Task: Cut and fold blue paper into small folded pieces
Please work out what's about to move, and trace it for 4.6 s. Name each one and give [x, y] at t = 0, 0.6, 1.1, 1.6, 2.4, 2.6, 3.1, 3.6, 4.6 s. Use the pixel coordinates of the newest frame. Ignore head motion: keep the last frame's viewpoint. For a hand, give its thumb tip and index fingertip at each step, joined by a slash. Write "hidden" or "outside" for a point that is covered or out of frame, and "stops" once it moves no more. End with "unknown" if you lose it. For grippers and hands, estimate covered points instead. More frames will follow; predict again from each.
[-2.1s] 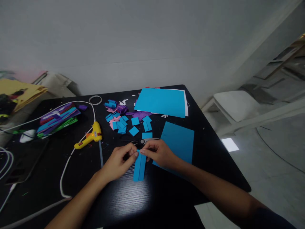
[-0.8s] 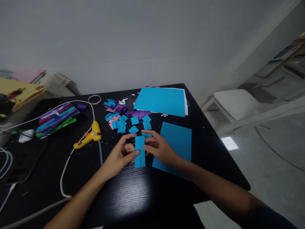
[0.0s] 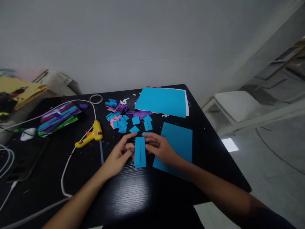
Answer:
folded blue paper strip: [140, 152] [142, 151] [142, 158] [144, 164] [137, 158] [135, 159] [135, 166] [138, 164] [137, 169]
left hand: [147, 150]/[148, 137] [150, 150]/[147, 146] [150, 152]/[148, 149] [150, 162]/[157, 159] [146, 155]/[148, 152] [145, 155]/[149, 153] [147, 158]/[154, 157] [148, 149]/[147, 152] [150, 152]/[148, 154]
right hand: [154, 149]/[151, 139] [151, 148]/[153, 148] [151, 153]/[152, 148] [154, 154]/[152, 151] [152, 154]/[153, 150] [153, 153]/[153, 151] [152, 156]/[151, 151] [153, 152]/[151, 151] [153, 153]/[151, 154]

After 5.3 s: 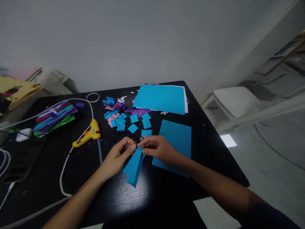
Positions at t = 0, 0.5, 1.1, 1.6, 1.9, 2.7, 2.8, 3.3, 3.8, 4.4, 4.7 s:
folded blue paper strip: [134, 166] [137, 165] [134, 163] [137, 168] [137, 169] [138, 163] [138, 164] [138, 164] [138, 162] stops
left hand: [147, 147]/[145, 153] [147, 159]/[147, 157] [146, 155]/[146, 154] [146, 158]/[154, 152] [146, 160]/[152, 158] [145, 159]/[149, 157] [145, 158]/[149, 157] [146, 157]/[149, 154] [148, 153]/[148, 154] [147, 155]/[148, 153] [147, 157]/[151, 153]

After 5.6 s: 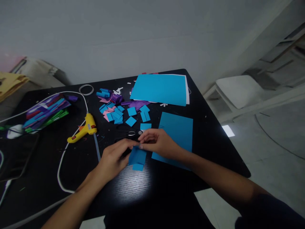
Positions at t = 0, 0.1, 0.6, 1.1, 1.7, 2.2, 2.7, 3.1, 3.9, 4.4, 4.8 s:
folded blue paper strip: [138, 157] [137, 159] [136, 158] [136, 157] [136, 159] [143, 166] [141, 165] [142, 166] [140, 160] [138, 160] [143, 160]
right hand: [147, 151]/[149, 144] [148, 151]/[149, 143] [149, 151]/[149, 143] [149, 148]/[148, 145] [150, 148]/[149, 145] [151, 155]/[150, 150] [151, 155]/[149, 148] [150, 156]/[147, 149] [151, 149]/[150, 144] [150, 150]/[149, 147] [149, 150]/[148, 149]

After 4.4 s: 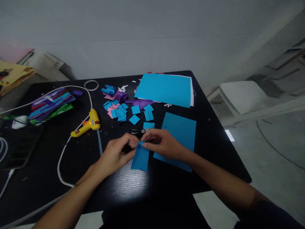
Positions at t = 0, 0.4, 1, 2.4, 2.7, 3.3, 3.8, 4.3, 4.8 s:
folded blue paper strip: [141, 157] [145, 158] [145, 164] [150, 168] [151, 169] [151, 169] [152, 170] [148, 170] [145, 155]
left hand: [149, 151]/[150, 146] [149, 152]/[151, 145] [146, 155]/[152, 157] [147, 158]/[152, 161] [147, 158]/[151, 161] [148, 159]/[153, 163] [148, 160]/[153, 163] [145, 162]/[152, 161] [147, 148]/[148, 149]
right hand: [152, 148]/[152, 145] [151, 148]/[151, 147] [153, 157]/[150, 152] [154, 161]/[152, 156] [154, 162]/[152, 157] [154, 162]/[152, 159] [154, 163]/[152, 159] [154, 162]/[151, 154] [151, 146]/[151, 143]

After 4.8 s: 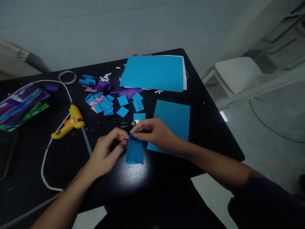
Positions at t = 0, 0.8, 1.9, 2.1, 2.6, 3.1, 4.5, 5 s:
folded blue paper strip: [135, 150] [136, 147] [130, 147] [134, 153] [137, 154] [137, 151] [139, 163] [135, 164]
left hand: [137, 142]/[139, 143] [142, 144]/[140, 146] [138, 145]/[138, 141] [139, 146]/[139, 143] [140, 149]/[141, 148] [136, 151]/[139, 148] [141, 157]/[143, 153] [139, 151]/[141, 150]
right hand: [141, 140]/[140, 137] [138, 139]/[141, 138] [152, 142]/[140, 143] [147, 148]/[142, 149] [148, 150]/[149, 148] [149, 151]/[153, 147] [152, 155]/[150, 156] [148, 151]/[147, 151]

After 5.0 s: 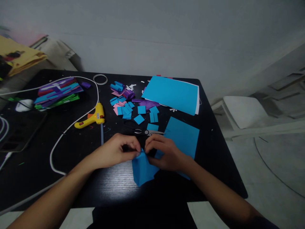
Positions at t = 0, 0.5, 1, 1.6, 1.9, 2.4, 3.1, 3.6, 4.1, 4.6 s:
right hand: [157, 159]/[157, 158] [157, 153]/[156, 156] [155, 157]/[157, 159] [155, 154]/[156, 155] [155, 155]/[152, 151] [153, 161]/[152, 156] [155, 160]/[152, 155] [154, 164]/[151, 158] [154, 163]/[151, 157] [153, 163]/[149, 156]

